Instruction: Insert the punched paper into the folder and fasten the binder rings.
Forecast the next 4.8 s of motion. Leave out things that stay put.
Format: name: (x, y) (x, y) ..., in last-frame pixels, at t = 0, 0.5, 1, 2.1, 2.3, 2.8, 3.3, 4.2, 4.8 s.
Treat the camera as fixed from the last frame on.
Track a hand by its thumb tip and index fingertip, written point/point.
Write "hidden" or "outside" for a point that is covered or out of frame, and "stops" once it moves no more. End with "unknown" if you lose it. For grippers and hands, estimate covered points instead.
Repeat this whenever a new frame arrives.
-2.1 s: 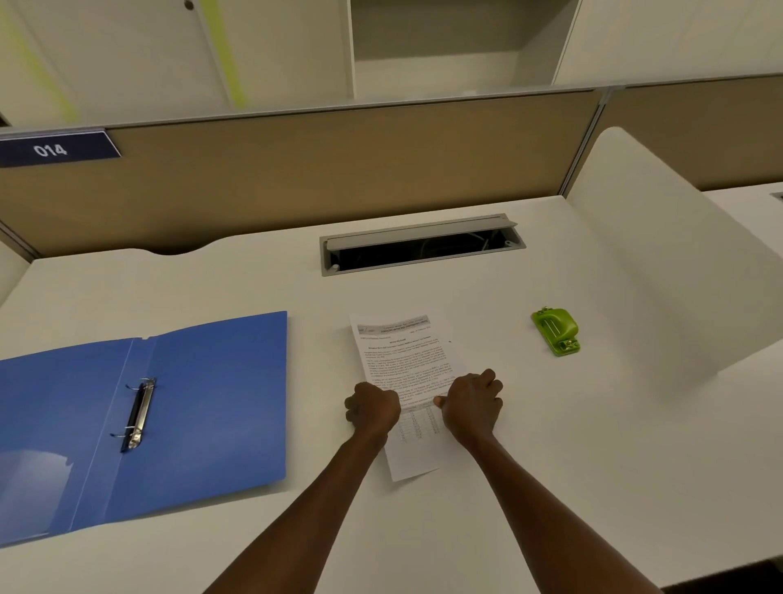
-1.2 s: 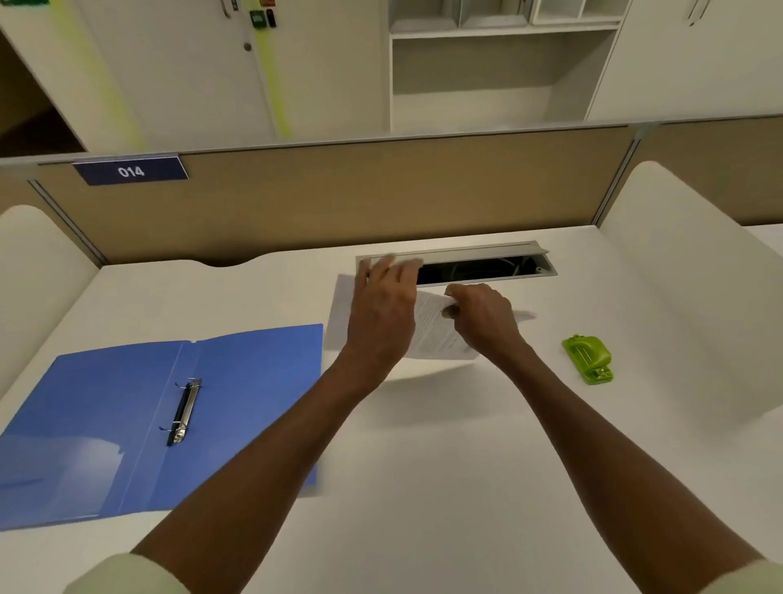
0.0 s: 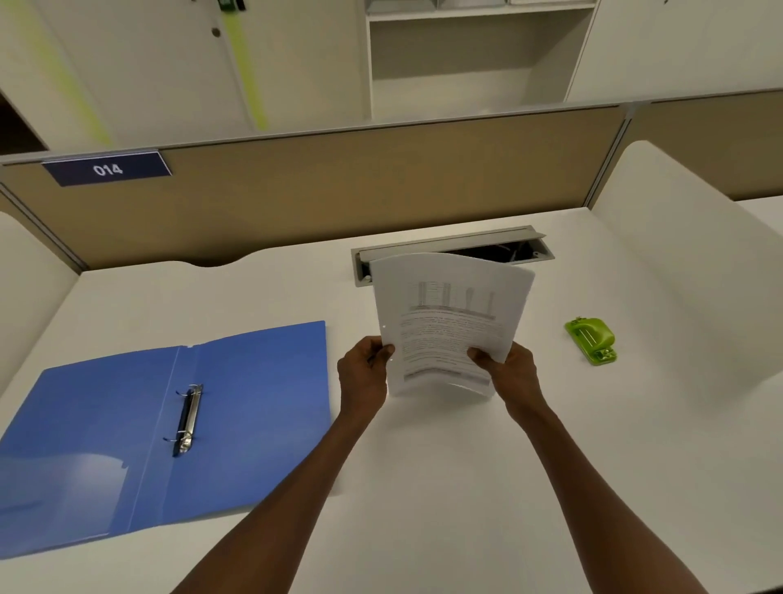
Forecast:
stack of punched printed paper: (445, 326) (378, 316) (249, 385) (242, 403) (246, 404) (244, 408) (245, 410) stops
left hand: (388, 349)/(394, 345) (320, 339)/(326, 338) (191, 388)/(197, 390) (191, 387)/(191, 398) (196, 405)/(193, 406) (186, 426)/(190, 418) (182, 429)/(189, 419) (159, 432)/(163, 432) (166, 433)/(174, 433)
right hand: (471, 353)/(476, 337) (399, 326)/(410, 310) (263, 377)/(274, 358) (255, 390)/(260, 375) (257, 391)/(269, 375) (258, 396)/(267, 380) (261, 403)/(273, 386) (218, 401)/(220, 401) (185, 430)/(197, 433)

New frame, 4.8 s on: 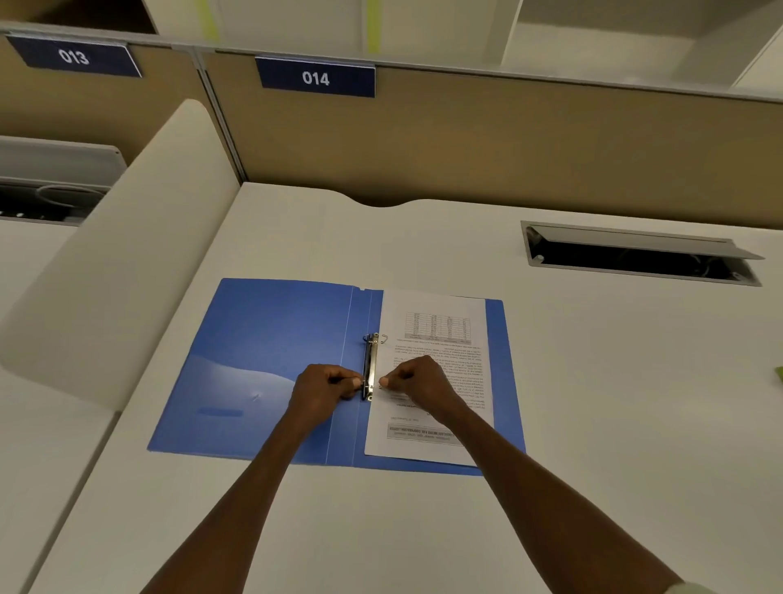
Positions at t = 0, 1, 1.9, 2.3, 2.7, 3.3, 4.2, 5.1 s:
left hand: (356, 376)/(357, 377) (370, 358)/(364, 373) (376, 356)/(368, 368) (375, 356)/(381, 357) (361, 363)/(370, 358) (373, 367)/(376, 369) (441, 404)/(438, 401) (467, 372)/(464, 377)
right hand: (378, 380)/(383, 384) (375, 385)/(389, 390) (368, 390)/(393, 366) (376, 395)/(398, 358) (379, 407)/(391, 363) (397, 396)/(402, 375) (490, 391)/(487, 396) (464, 389)/(460, 393)

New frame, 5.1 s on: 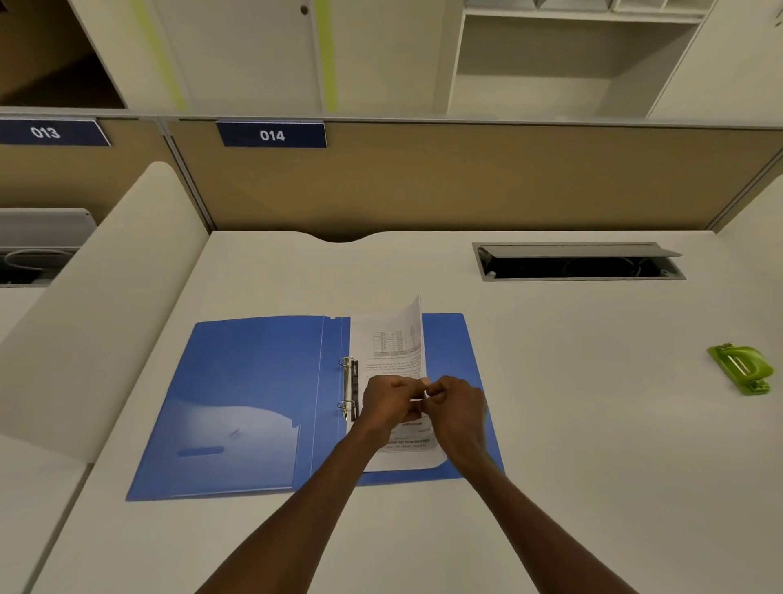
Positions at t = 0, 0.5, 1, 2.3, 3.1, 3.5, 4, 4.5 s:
stack of punched printed paper: (395, 385) (398, 386) (401, 390) (350, 396) stops
left hand: (429, 380)/(427, 385) (418, 379)/(404, 383) (396, 379)/(385, 382) (409, 368)/(400, 382) (330, 351)/(322, 352) (236, 386)/(220, 388) (419, 359)/(410, 381) (376, 361)/(362, 381)
right hand: (429, 397)/(426, 401) (401, 398)/(436, 378) (426, 378)/(449, 356) (453, 367)/(433, 380) (450, 403)/(465, 385) (457, 393)/(462, 396) (444, 379)/(442, 388) (422, 393)/(433, 386)

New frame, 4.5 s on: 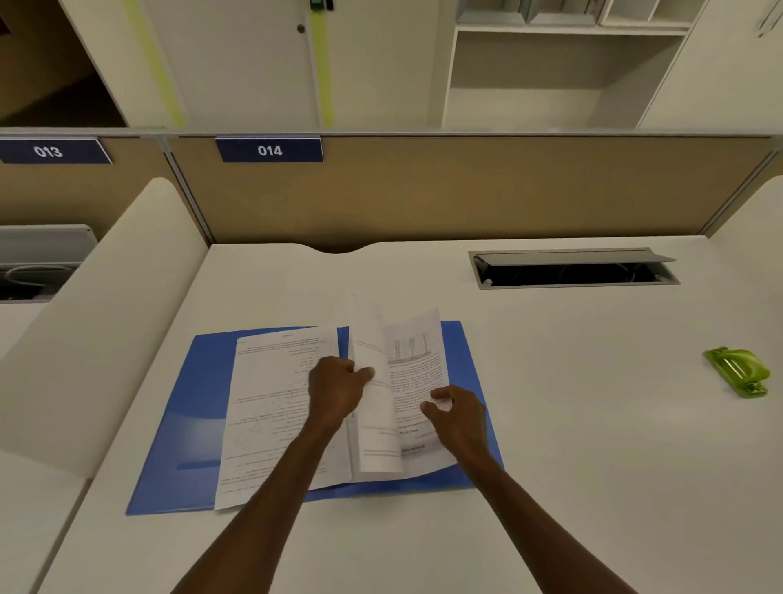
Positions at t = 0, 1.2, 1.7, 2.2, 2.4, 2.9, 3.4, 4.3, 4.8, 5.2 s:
stack of punched printed paper: (349, 404) (315, 407) (283, 412) (289, 414) (290, 412) (310, 384) (406, 401) stops
left hand: (373, 370)/(360, 390) (368, 368)/(362, 382) (224, 405)/(220, 422) (258, 393)/(235, 426) (264, 395)/(231, 421) (315, 365)/(308, 361) (324, 391)/(325, 408) (343, 395)/(333, 403) (345, 383)/(335, 393) (349, 376)/(346, 393)
right hand: (420, 401)/(431, 394) (378, 395)/(383, 389) (376, 431)/(381, 410) (355, 482)/(351, 433) (353, 483)/(350, 434) (366, 429)/(370, 409) (465, 379)/(468, 384) (391, 456)/(359, 412) (379, 463)/(346, 428) (378, 467)/(346, 433)

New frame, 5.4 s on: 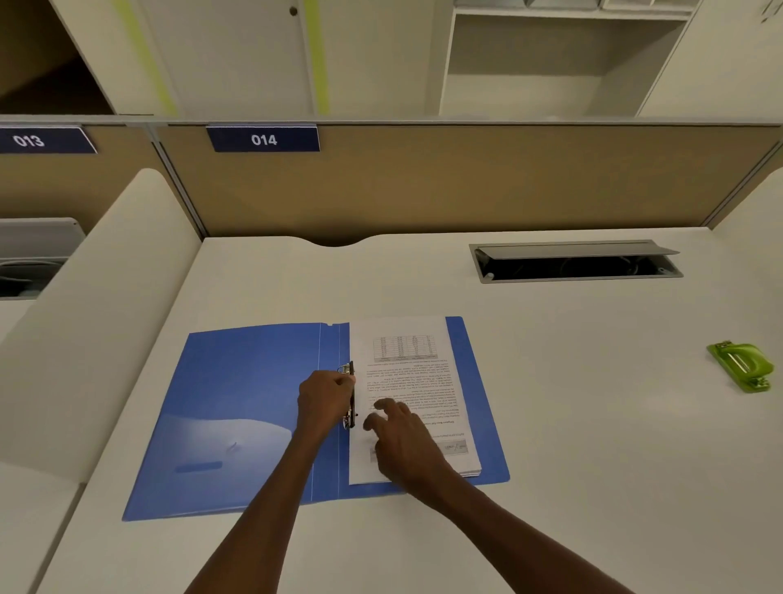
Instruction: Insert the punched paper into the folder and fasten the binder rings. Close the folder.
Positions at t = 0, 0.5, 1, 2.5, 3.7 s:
blue ring binder folder: (323, 408) (323, 408) (323, 408) (323, 408) (388, 403)
left hand: (347, 375)/(348, 396) (340, 394)/(348, 398) (343, 408)/(343, 403) (241, 426)/(154, 436) (384, 378)/(383, 370)
right hand: (379, 444)/(365, 418) (356, 428)/(368, 403) (364, 410)/(371, 412) (422, 457)/(458, 414) (465, 432)/(468, 445)

